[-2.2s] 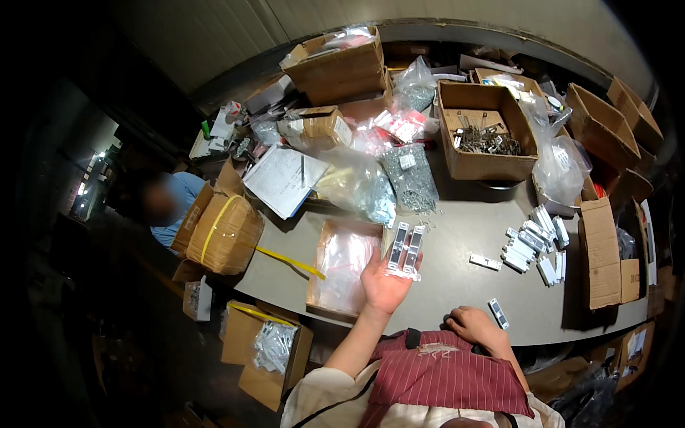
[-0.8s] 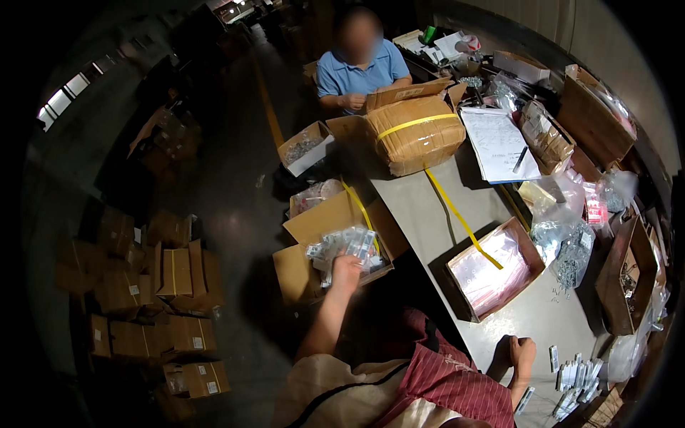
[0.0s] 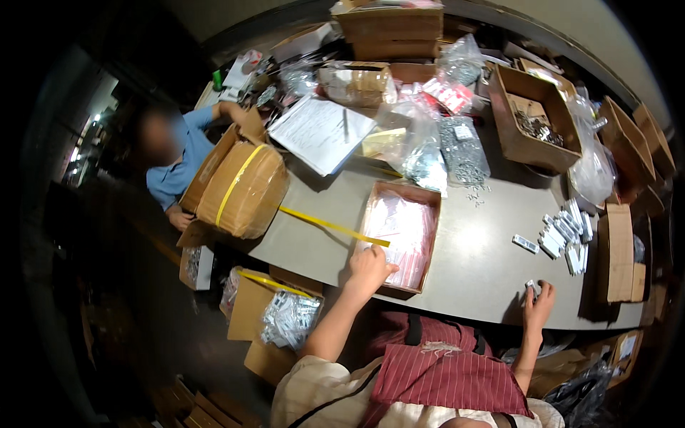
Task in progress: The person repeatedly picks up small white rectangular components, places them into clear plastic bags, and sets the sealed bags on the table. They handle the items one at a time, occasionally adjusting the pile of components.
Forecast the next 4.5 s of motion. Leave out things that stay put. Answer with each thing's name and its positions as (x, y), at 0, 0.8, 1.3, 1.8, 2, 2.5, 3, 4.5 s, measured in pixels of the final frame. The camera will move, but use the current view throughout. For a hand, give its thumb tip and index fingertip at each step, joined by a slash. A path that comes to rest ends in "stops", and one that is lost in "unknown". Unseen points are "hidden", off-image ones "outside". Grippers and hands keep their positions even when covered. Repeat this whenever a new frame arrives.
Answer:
white rectangular component: (533, 288) (523, 247) stops
small clear plastic bag: hidden (384, 245) (487, 255) (493, 284) (493, 290) (491, 294) (482, 291) hidden
left hand: (395, 266)/(376, 253) (384, 242)/(379, 248) (472, 262)/(476, 263) (490, 285)/(507, 267) (485, 261)/(479, 239) (489, 271)/(493, 266) (482, 267)/(483, 263) (482, 286)/(490, 274)
right hand: (529, 287)/(535, 283) (499, 259)/(498, 253) (496, 257)/(494, 246) (500, 268)/(497, 270) (496, 269)/(494, 273) (495, 273)/(492, 277) (486, 287)/(485, 288) (501, 293)/(498, 276)

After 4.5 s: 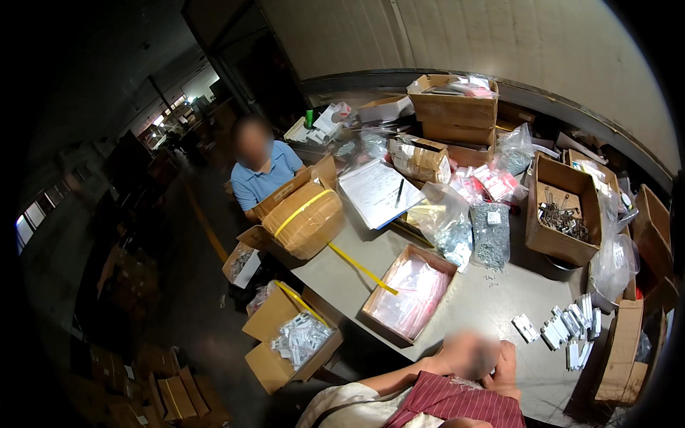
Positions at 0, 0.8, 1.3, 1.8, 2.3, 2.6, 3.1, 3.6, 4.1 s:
left hand: (471, 354)/(481, 345) (468, 351)/(484, 336) (473, 354)/(490, 340) (467, 352)/(478, 341) (468, 349)/(476, 340) (446, 340)/(452, 332) stops
right hand: (486, 364)/(486, 347) (475, 378)/(470, 356) (475, 378)/(470, 360) (472, 376)/(465, 357) (475, 367)/(474, 354) (500, 393)/(513, 386) outside outside unknown

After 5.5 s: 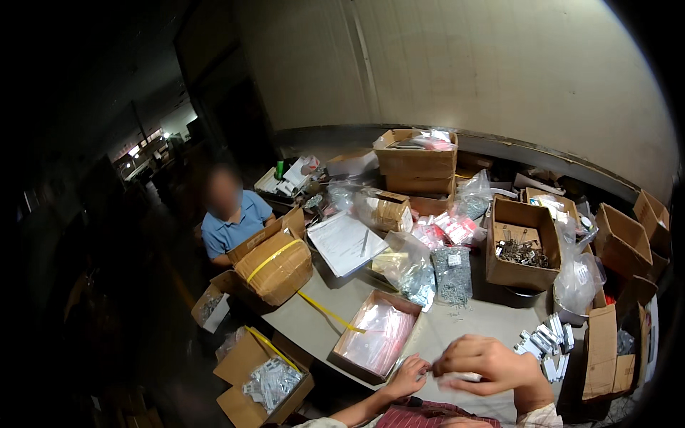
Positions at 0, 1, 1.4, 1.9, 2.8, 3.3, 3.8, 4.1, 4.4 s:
right hand: (456, 391)/(447, 383) (463, 392)/(462, 390) (463, 394)/(462, 388) (464, 394)/(464, 391) (462, 393)/(461, 391) (458, 397)/(462, 393) (462, 395)/(464, 390) stops

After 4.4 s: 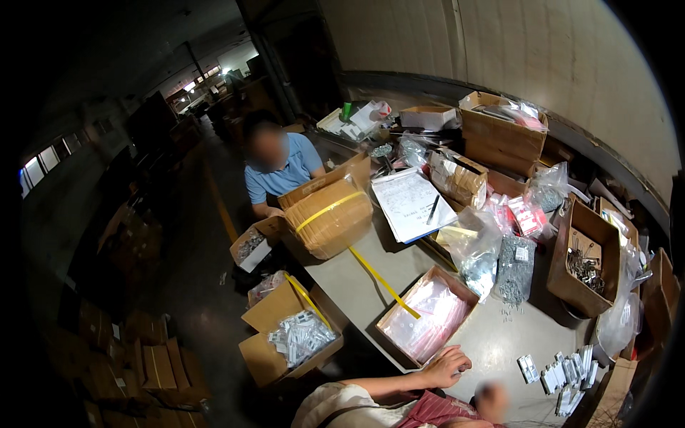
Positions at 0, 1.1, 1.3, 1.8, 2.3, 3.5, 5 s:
right hand: (481, 395)/(485, 392) (470, 398)/(471, 380) (461, 401)/(460, 382) (506, 337)/(510, 323) (511, 324)/(510, 314) (482, 373)/(485, 367) (478, 371)/(480, 366)

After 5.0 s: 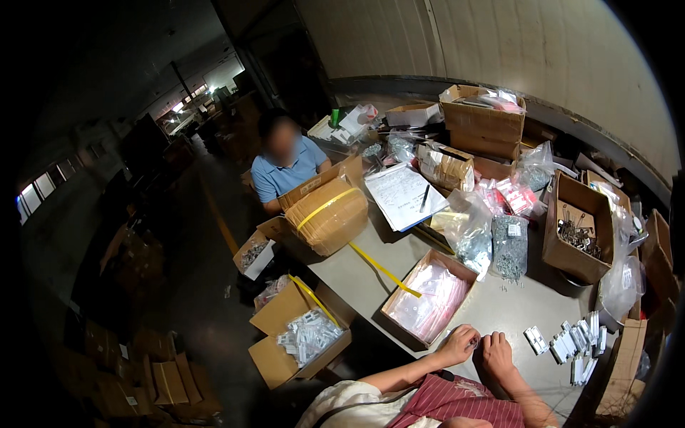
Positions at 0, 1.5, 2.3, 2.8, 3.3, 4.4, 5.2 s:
small clear plastic bag: (473, 342) (473, 340) (476, 344) (473, 346) hidden (468, 347) (456, 344)
right hand: (486, 349)/(488, 344) (497, 342)/(497, 335) (493, 349)/(492, 332) (487, 360)/(490, 362) (484, 354)/(486, 353) (489, 356)/(504, 340) unknown

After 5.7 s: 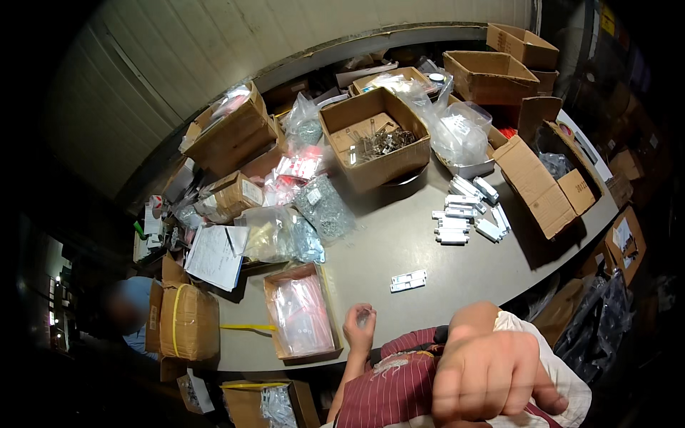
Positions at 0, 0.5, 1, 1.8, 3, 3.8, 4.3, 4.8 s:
white rectangular component: (409, 285) (409, 285) (409, 285) (408, 284) (397, 308) (400, 313) (401, 314) (408, 302)
white rectangular component: (408, 277) (408, 277) (408, 277) (405, 276) (405, 303) (408, 307) (409, 308) (414, 297)
small clear plastic bag: (363, 318) (363, 319) (366, 316) (370, 310) (392, 304) (395, 309) (397, 310) (406, 306)
left hand: (372, 313)/(367, 309) (371, 314)/(366, 311) (373, 312)/(368, 306) (377, 309)/(373, 304) (396, 296)/(393, 293) (400, 301)/(396, 294) (403, 301)/(397, 297) (410, 303)/(400, 294)
right hand: (568, 402)/(503, 403) (548, 354)/(495, 360) (254, 381)/(275, 375) (408, 293)/(414, 266) (407, 293)/(403, 288) (402, 298)/(404, 296) (403, 296)/(405, 299) (410, 289)/(412, 290)

